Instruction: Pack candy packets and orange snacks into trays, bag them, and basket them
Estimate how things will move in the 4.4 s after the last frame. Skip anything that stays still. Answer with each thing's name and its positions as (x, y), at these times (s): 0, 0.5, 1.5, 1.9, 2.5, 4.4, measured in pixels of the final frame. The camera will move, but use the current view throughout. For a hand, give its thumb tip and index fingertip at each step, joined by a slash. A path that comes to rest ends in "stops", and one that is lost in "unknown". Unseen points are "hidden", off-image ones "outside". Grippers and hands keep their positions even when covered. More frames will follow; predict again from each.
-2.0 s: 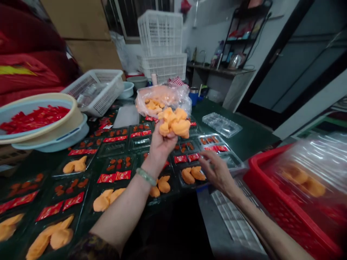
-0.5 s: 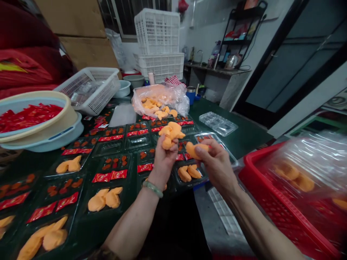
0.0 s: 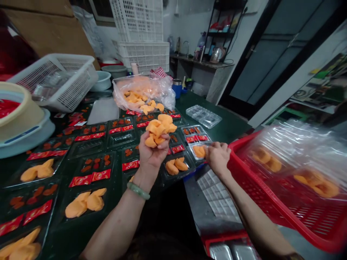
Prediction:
handful of orange snacks: (160, 130) (161, 142) (113, 135) (133, 135) (144, 130) (96, 146)
orange wing-shaped snack: hidden (171, 128) (179, 117) hidden hidden (177, 124)
orange wing-shaped snack: hidden hidden hidden hidden (156, 121) (166, 126)
left hand: (151, 130)/(158, 126) (155, 140)/(163, 132) (107, 128)/(110, 125) (125, 129)/(130, 123) (142, 126)/(145, 121) (87, 133)/(93, 135)
right hand: (207, 147)/(209, 152) (169, 133)/(171, 134) (180, 116)/(176, 116) (167, 121)/(166, 118) (160, 118)/(164, 118) (141, 129)/(146, 129)

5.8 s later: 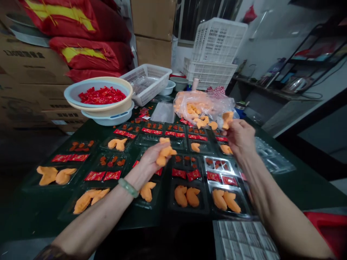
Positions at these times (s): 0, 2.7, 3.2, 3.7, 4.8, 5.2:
handful of orange snacks: (165, 152) hidden (138, 146) (145, 145) (136, 138) (146, 137)
orange wing-shaped snack: hidden hidden hidden (169, 136) (175, 143) (177, 146)
right hand: (222, 126)/(225, 126) (176, 143)/(172, 143) (163, 139)/(161, 140) (169, 134)/(171, 132) (143, 145)/(147, 145) (182, 154)/(181, 156)

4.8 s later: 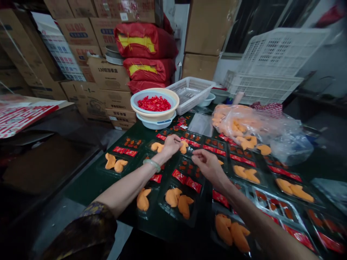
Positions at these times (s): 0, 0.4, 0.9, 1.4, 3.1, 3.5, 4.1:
handful of orange snacks: (183, 147) (190, 148) (191, 148) (193, 149) (185, 156) stops
orange wing-shaped snack: hidden hidden (243, 140) (234, 145) hidden hidden hidden
left hand: (182, 144)/(182, 142) (183, 150)/(185, 149) (203, 139)/(205, 140) (188, 149)/(192, 149) (160, 154)/(164, 152) (152, 166)/(142, 180) (197, 200)/(190, 176)
right hand: (191, 156)/(193, 156) (231, 177)/(227, 178) (237, 142)/(247, 141) (239, 142)/(235, 141) (226, 166)/(222, 159) unknown

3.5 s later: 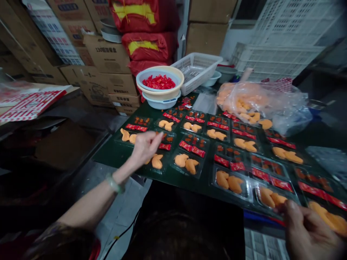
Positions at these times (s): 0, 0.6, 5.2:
left hand: (165, 131)/(157, 142) (203, 156)/(196, 142) unknown

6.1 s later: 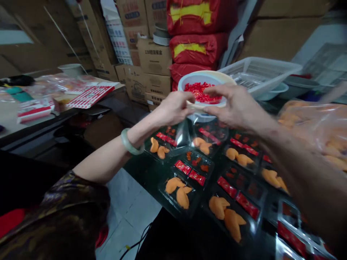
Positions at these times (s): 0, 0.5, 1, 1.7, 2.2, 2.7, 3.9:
clear tray of snacks and candy: (165, 141) (165, 141) (165, 142) (166, 140) (167, 141) (166, 141) outside
clear plastic bag: (201, 119) (163, 141) (139, 119) (138, 123) (165, 146) (165, 146) outside
left hand: (192, 114)/(194, 108) (156, 133)/(154, 131) (127, 124)/(126, 122) (128, 129)/(128, 128) (159, 137)/(158, 135) (156, 136)/(157, 134) unknown
right hand: (206, 104)/(208, 96) (173, 145)/(174, 144) (149, 138)/(155, 136) (157, 147)/(155, 148) (176, 146)/(176, 143) (174, 141)/(173, 141) outside

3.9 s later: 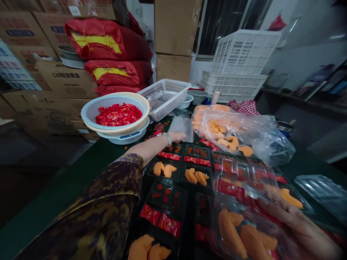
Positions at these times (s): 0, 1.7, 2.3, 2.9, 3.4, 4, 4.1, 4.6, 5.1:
clear tray of snacks and candy: (244, 209) outside hidden hidden hidden outside outside outside outside
clear plastic bag: (245, 220) outside hidden hidden hidden hidden hidden hidden hidden
clear plastic bag: hidden (189, 168) (243, 234) (247, 233) (235, 248) outside outside outside (211, 227)
right hand: (259, 202)/(253, 183) outside unknown

